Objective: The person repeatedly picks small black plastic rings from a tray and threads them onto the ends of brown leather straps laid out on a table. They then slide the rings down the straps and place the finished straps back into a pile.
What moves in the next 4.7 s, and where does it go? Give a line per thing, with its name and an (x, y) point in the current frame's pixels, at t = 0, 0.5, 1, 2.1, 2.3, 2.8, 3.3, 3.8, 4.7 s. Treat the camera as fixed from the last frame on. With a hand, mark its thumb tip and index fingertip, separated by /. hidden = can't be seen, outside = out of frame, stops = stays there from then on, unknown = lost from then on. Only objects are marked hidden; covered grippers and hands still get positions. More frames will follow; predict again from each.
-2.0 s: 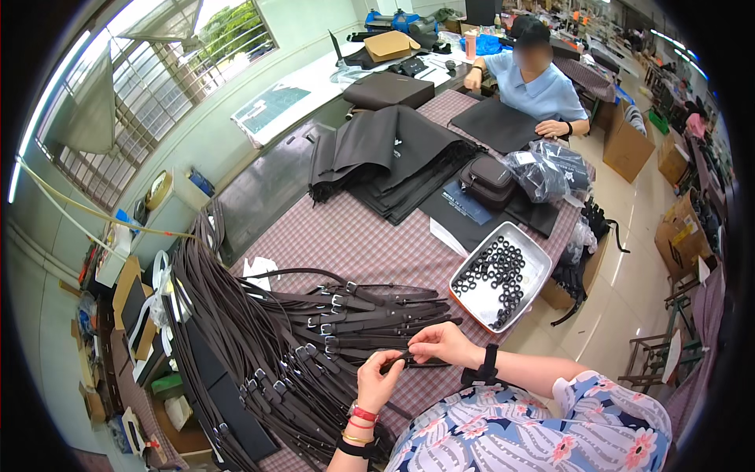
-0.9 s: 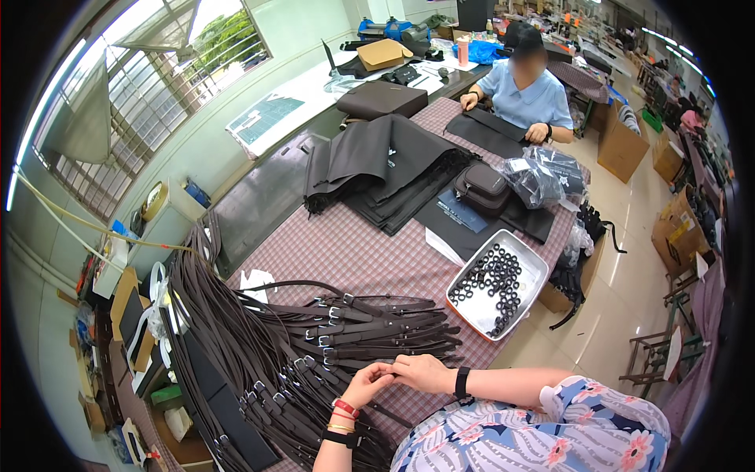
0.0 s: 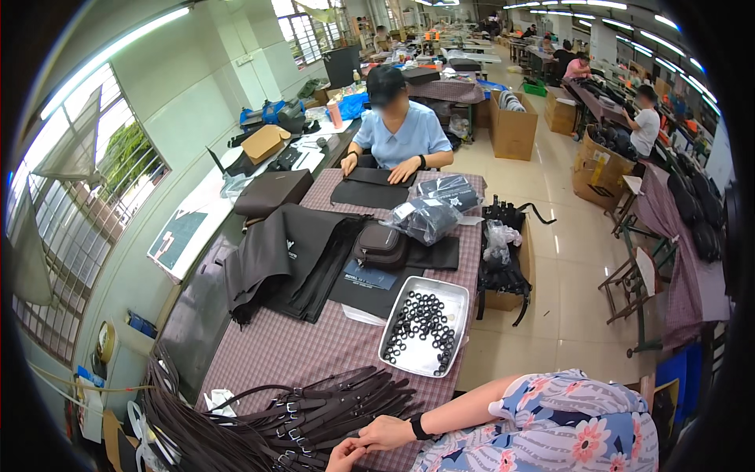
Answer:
brown leather strap with buckle: (353, 439) (362, 436) (350, 447) (368, 435) (367, 442) (367, 442) (367, 442) (367, 442) hidden
brown leather strap with buckle: hidden hidden hidden hidden hidden hidden hidden (312, 459) (356, 447)
small black plastic ring: hidden hidden hidden hidden hidden hidden hidden (423, 358) (367, 439)
left hand: (366, 451)/(367, 445) (373, 437)/(368, 433) (334, 448)/(330, 440) outside/(395, 465) outside/(393, 466) (366, 445)/(359, 430) (369, 448)/(361, 438) (298, 455)/(306, 450) (365, 446)/(362, 444)
right hand: (368, 452)/(356, 446) (380, 438)/(364, 434) (385, 447)/(370, 448) (408, 430)/(393, 430) (399, 394)/(386, 390) (433, 365)/(431, 360) (433, 363)/(426, 362) (427, 361)/(420, 357) (379, 441)/(366, 435)

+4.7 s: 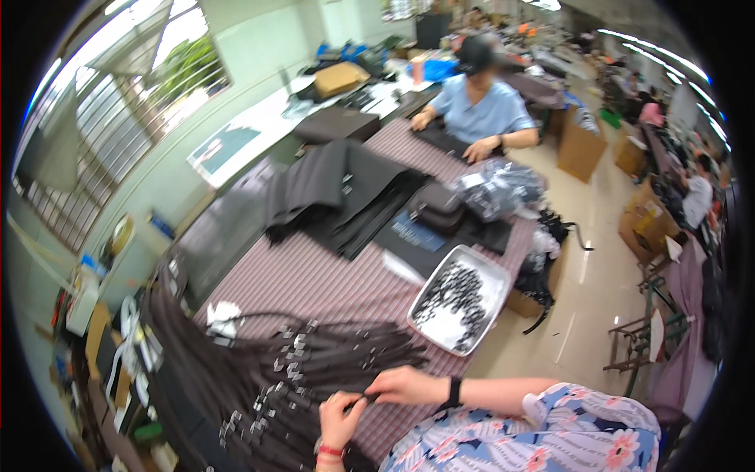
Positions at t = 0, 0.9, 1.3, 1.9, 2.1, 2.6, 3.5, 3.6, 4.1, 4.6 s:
brown leather strap with buckle: (355, 401) (361, 403) (332, 400) (335, 398) (331, 399) (344, 401) (344, 397) (345, 402) (349, 400) hidden
left hand: (364, 402)/(361, 400) (350, 406)/(350, 404) (337, 408)/(341, 403) (335, 405)/(339, 401) (333, 406)/(338, 403) (344, 407)/(347, 401) (339, 406)/(335, 397) (339, 423)/(333, 420) (357, 446)/(359, 437) (365, 407)/(356, 407)
right hand: (380, 402)/(370, 392) (385, 408)/(381, 394) (341, 413)/(341, 405) (338, 411)/(336, 399) (338, 413)/(337, 401) (354, 411)/(347, 403) (366, 395)/(359, 387) (376, 396)/(364, 390) (387, 388)/(373, 382) (400, 402)/(380, 381)

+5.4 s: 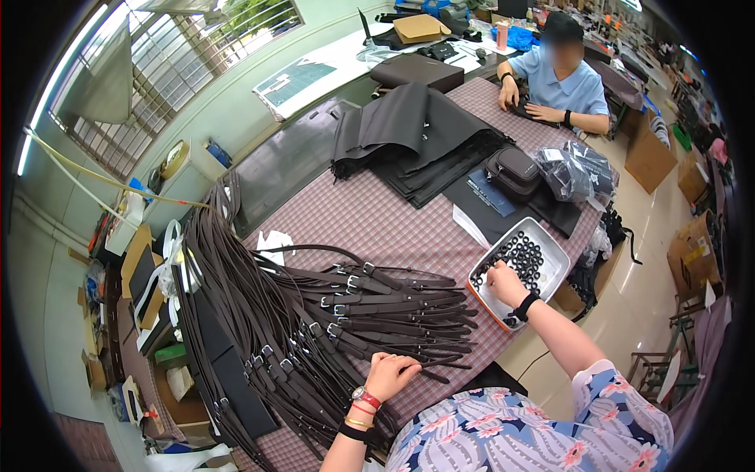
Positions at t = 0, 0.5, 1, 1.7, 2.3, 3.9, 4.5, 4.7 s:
brown leather strap with buckle: (419, 369) (425, 346) (418, 361) (407, 362) (397, 365) hidden hidden hidden
brown leather strap with buckle: hidden hidden hidden hidden hidden (392, 353) (407, 349) (403, 350)
small black plastic ring: (491, 265) (451, 335) (427, 358) (410, 362) hidden hidden hidden hidden
small black plastic ring: hidden hidden hidden hidden hidden (510, 267) (442, 345) (434, 349)
left hand: (418, 368)/(417, 366) (404, 352)/(407, 358) (410, 365)/(409, 365) (396, 367)/(404, 361) (397, 363)/(404, 363) (388, 359)/(392, 350) stops
right hand: (489, 286)/(488, 281) (454, 343)/(452, 322) (434, 368)/(430, 346) (415, 366)/(421, 358) (403, 374)/(398, 362) (507, 283)/(508, 278) (447, 352)/(443, 340) (438, 359)/(435, 342)

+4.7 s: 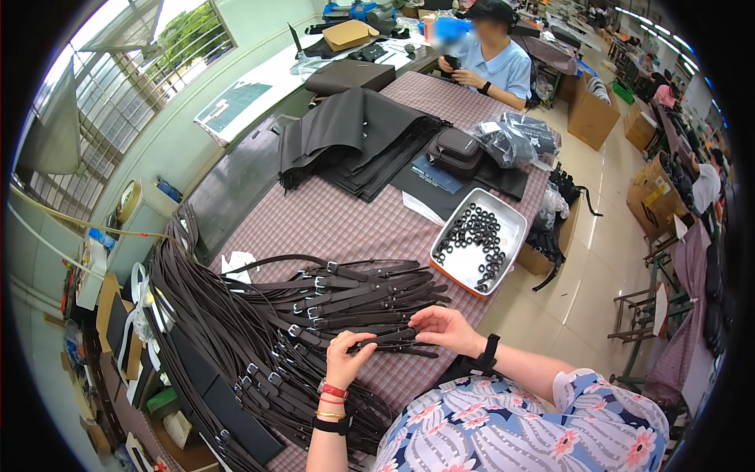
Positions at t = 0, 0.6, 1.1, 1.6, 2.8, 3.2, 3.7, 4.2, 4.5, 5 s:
brown leather strap with buckle: (383, 337) (384, 342) (374, 347) (379, 355) (383, 351) (384, 344) (365, 350) (371, 346) (376, 345) (383, 349)
small black plastic ring: (413, 329) (403, 335) (392, 339) (388, 352) hidden hidden hidden hidden hidden hidden
left hand: (374, 347)/(371, 338) (373, 352)/(370, 347) (366, 357)/(364, 351) (381, 360)/(379, 353) (396, 358)/(393, 341) (379, 358)/(375, 346) (360, 353)/(368, 344) (370, 353)/(374, 346) (374, 354)/(376, 346) (365, 405)/(359, 395)
right hand: (420, 337)/(413, 322) (410, 342)/(405, 330) (398, 343)/(389, 335) (397, 352)/(388, 344) (383, 351)/(400, 340) (400, 350)/(396, 334) (370, 359)/(362, 346) (373, 357)/(375, 345) (384, 358)/(384, 349) (409, 349)/(402, 332)

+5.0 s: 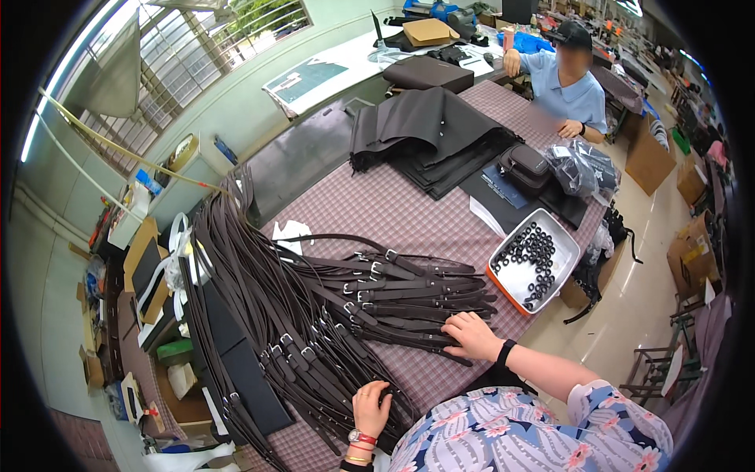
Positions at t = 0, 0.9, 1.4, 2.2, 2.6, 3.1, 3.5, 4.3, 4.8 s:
brown leather strap with buckle: hidden (400, 392) (417, 392) (431, 351) (422, 347) (427, 348) (419, 353) (400, 360) (394, 350)
small black plastic ring: hidden hidden hidden (469, 305) (425, 345) (430, 347) hidden hidden hidden
left hand: (390, 396)/(386, 385) (395, 396)/(395, 385) (413, 391)/(411, 386) (419, 347)/(420, 350) (413, 353)/(415, 354) (419, 352)/(424, 352) (407, 358)/(406, 361) (397, 365)/(397, 367) (393, 355)/(393, 354)
right hand: (447, 350)/(445, 331) (431, 344)/(435, 335) (431, 345)/(431, 334) (471, 315)/(469, 303) (433, 351)/(428, 339) (422, 358)/(423, 345) (432, 355)/(432, 342) (402, 370)/(402, 360) (400, 356)/(400, 348)

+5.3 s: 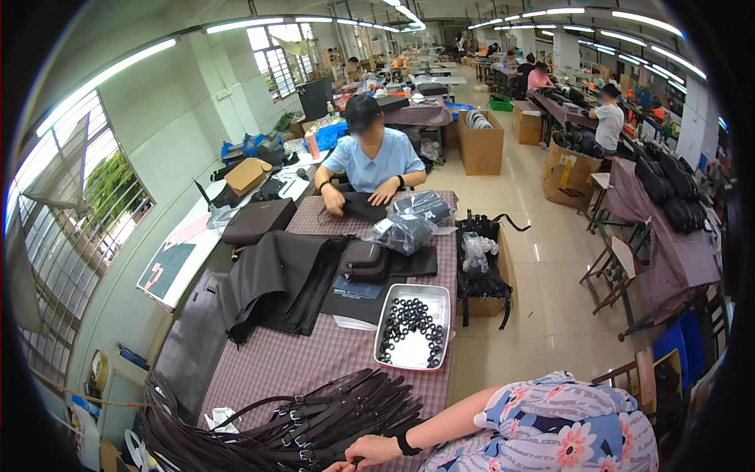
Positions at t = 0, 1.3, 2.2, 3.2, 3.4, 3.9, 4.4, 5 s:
brown leather strap with buckle: (353, 464) (356, 461) (366, 453) (367, 452) (367, 452) (367, 452) (367, 452) hidden
left hand: (354, 466)/(356, 466) (358, 465)/(363, 464) (377, 459)/(366, 450) outside outside outside outside outside
right hand: (360, 469)/(355, 462) (361, 467)/(359, 457) (384, 452)/(367, 451) outside outside outside outside/(357, 469) outside/(354, 467)

